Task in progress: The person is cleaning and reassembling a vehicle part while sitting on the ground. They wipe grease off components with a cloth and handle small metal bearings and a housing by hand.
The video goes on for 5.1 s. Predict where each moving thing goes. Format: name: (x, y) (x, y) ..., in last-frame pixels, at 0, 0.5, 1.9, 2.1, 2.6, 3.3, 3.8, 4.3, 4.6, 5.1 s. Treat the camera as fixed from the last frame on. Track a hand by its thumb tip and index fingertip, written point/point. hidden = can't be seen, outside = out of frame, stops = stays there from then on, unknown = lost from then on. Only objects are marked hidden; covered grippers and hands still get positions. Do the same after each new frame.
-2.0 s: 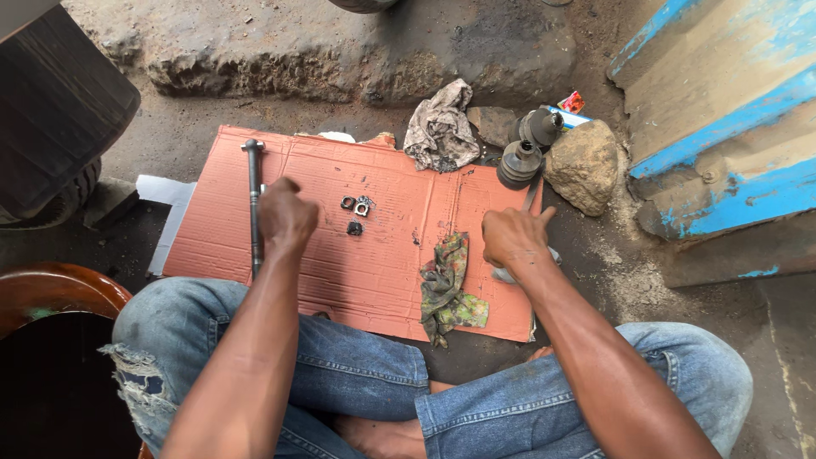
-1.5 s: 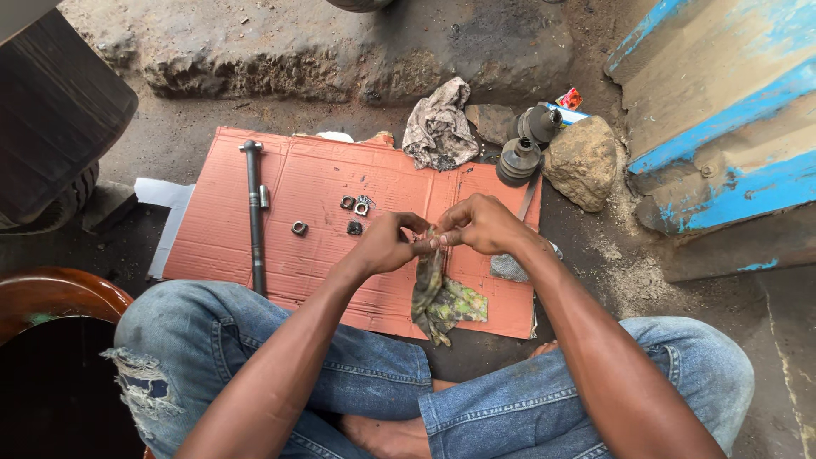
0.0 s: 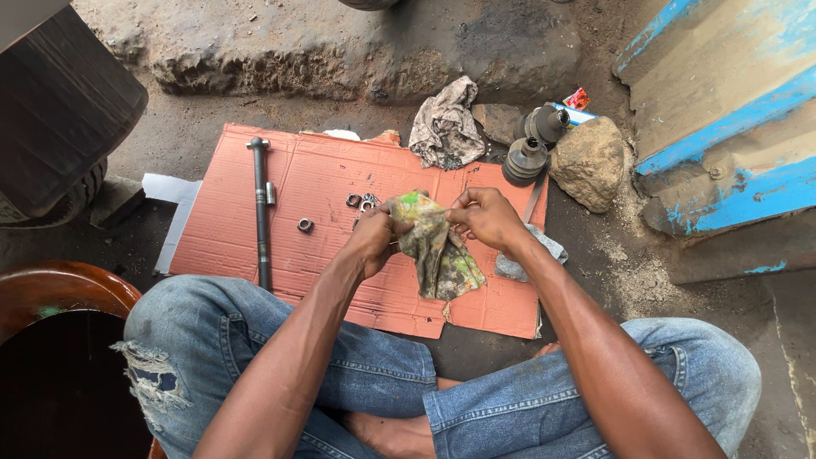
green patterned greasy rag: (433, 242) (436, 250) (430, 275) (429, 273) (430, 279) (432, 254) (428, 264) (429, 264) (427, 246) (428, 251)
small greasy metal bearing: (357, 226) (357, 226) (357, 226) (357, 226) (354, 226) (355, 224) (355, 224) (399, 208) (433, 196) (426, 227)
left hand: (407, 221)/(416, 208) (425, 235)/(418, 224) (417, 234)/(422, 238) (420, 236)/(421, 241) (427, 241)/(436, 247) (413, 226)/(416, 235) (412, 232)/(419, 242) (405, 232)/(418, 231) (407, 230)/(416, 212) (412, 221)/(431, 223)
right hand: (448, 216)/(454, 217) (463, 214)/(463, 198) (370, 222)/(367, 214) (378, 227)/(361, 205) (362, 232)/(355, 222) (445, 123)/(456, 120) (369, 224)/(359, 203) (362, 220)/(360, 200) (438, 210)/(441, 191) (434, 244)/(436, 210)

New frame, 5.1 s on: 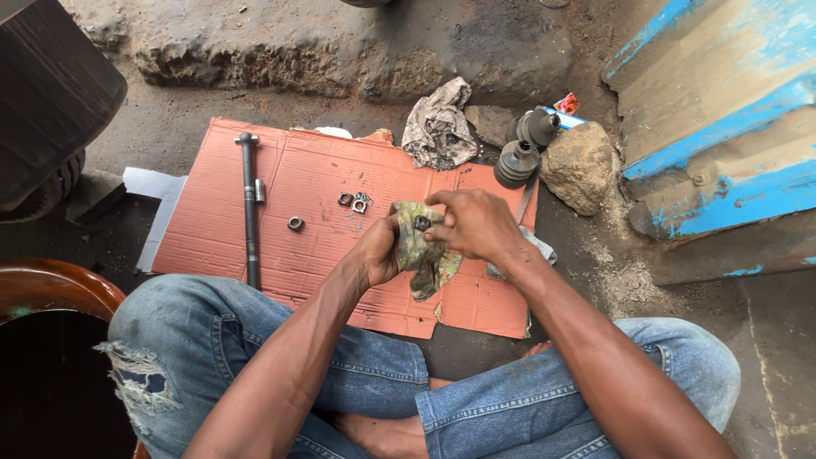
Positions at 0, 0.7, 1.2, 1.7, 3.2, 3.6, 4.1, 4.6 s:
green patterned greasy rag: (422, 247) (422, 240) (421, 247) (426, 246) (420, 229) stops
left hand: (407, 217)/(426, 219) (404, 215)/(411, 213) (411, 214)/(418, 211) (417, 227)/(425, 217) (409, 224)/(410, 202) (411, 230)/(405, 202) (411, 229)/(412, 207) (417, 226)/(415, 211)
right hand: (430, 240)/(432, 206) (434, 230)/(444, 226) (415, 240)/(422, 215) (433, 219)/(432, 213) (437, 215)/(433, 199) (436, 212)/(429, 206) (441, 207)/(433, 199) (434, 216)/(428, 211)

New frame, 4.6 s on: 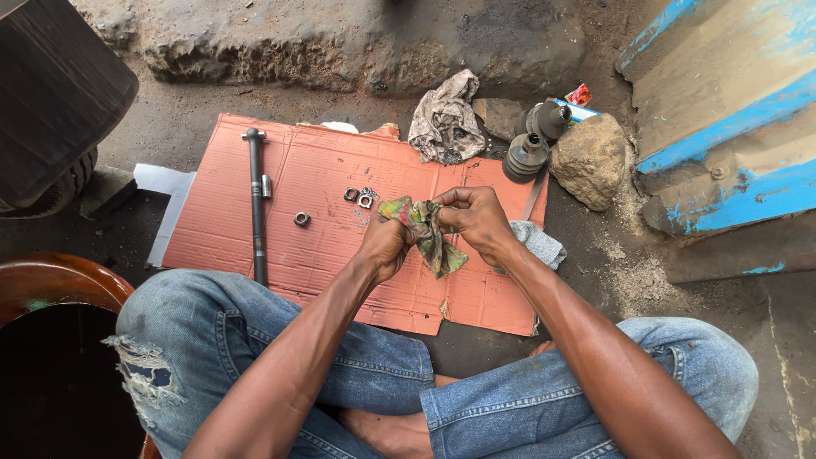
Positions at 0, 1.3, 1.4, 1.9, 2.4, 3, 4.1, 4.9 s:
left hand: (421, 225)/(420, 210) (419, 232)/(422, 223) (420, 234)/(424, 224) (420, 222)/(420, 207) (414, 216)/(419, 209) stops
right hand: (438, 215)/(433, 210) (437, 217)/(435, 212) (436, 215)/(435, 212) (444, 210)/(439, 190) (428, 224)/(426, 195) (438, 223)/(438, 186) stops

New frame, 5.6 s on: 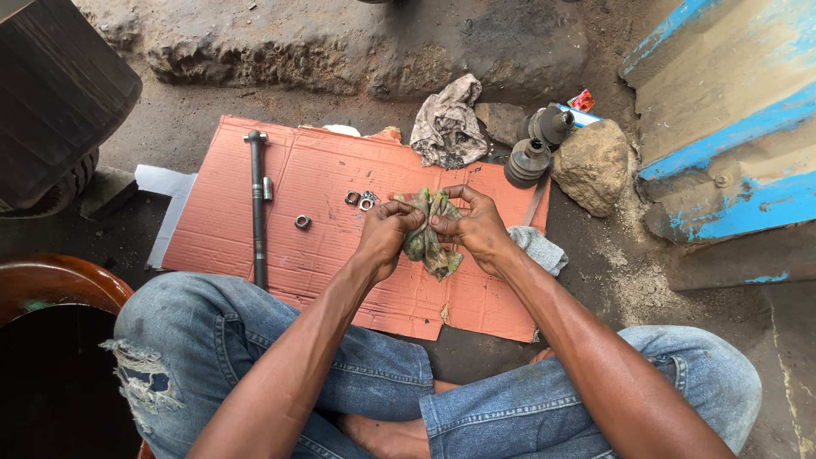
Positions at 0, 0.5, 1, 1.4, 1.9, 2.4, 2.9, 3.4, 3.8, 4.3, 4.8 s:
green patterned greasy rag: (430, 232) (431, 237) (436, 232) (426, 229) (434, 225) (436, 214) stops
left hand: (421, 214)/(422, 212) (419, 206)/(421, 211) (422, 214)/(424, 200) (414, 213)/(410, 200) (413, 207)/(414, 201) (420, 213)/(418, 204) (423, 219)/(422, 208) (422, 213)/(425, 203) (428, 220)/(432, 212) stops
right hand: (433, 220)/(438, 198) (420, 227)/(430, 198) (436, 196)/(444, 196) (420, 229)/(422, 199) (453, 213)/(455, 189) (437, 218)/(441, 185) (437, 215)/(441, 187) (451, 209)/(448, 170) (439, 225)/(438, 186) (458, 210)/(449, 175) (446, 219)/(442, 180)

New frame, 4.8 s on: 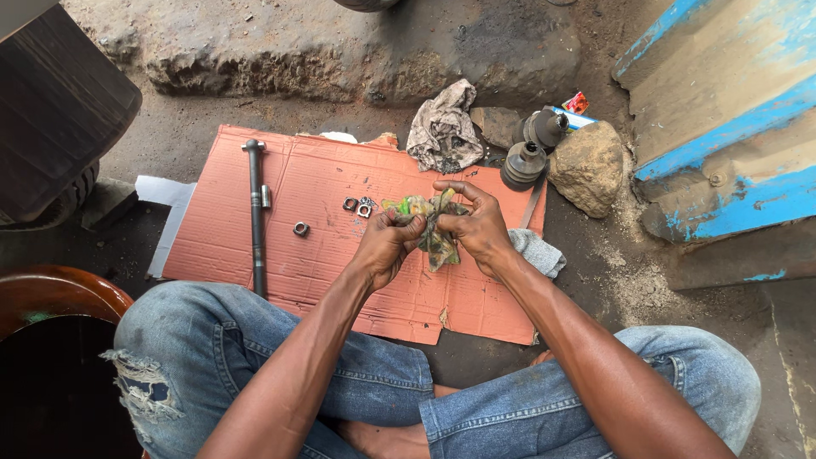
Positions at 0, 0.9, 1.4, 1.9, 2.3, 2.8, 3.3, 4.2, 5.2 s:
green patterned greasy rag: (433, 226) (433, 225) (429, 227) (435, 231) (429, 230) (430, 231) (436, 234) (416, 255) (415, 241)
left hand: (422, 218)/(424, 216) (412, 206)/(417, 209) (428, 227)/(430, 223) (418, 219)/(423, 218) (416, 221)/(420, 217) (422, 221)/(424, 219) (413, 221)/(417, 215) (404, 212)/(419, 214) (414, 222)/(418, 223)
right hand: (441, 224)/(436, 186) (447, 218)/(447, 186) (436, 227)/(432, 202) (439, 222)/(438, 193) (435, 226)/(435, 203) (434, 221)/(437, 205) (454, 232)/(447, 204) (427, 248)/(421, 224) (429, 224)/(429, 217)

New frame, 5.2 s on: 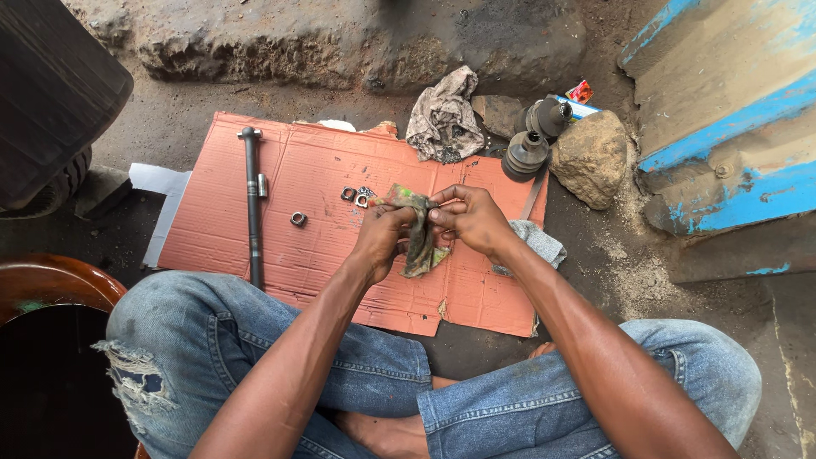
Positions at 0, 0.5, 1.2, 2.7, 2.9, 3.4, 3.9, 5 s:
left hand: (416, 212)/(420, 213) (411, 212)/(409, 215) (401, 208)/(405, 198) (407, 207)/(389, 202) (410, 212)/(399, 209) (421, 209)/(402, 202) (412, 209)/(396, 200) (416, 216)/(427, 202)

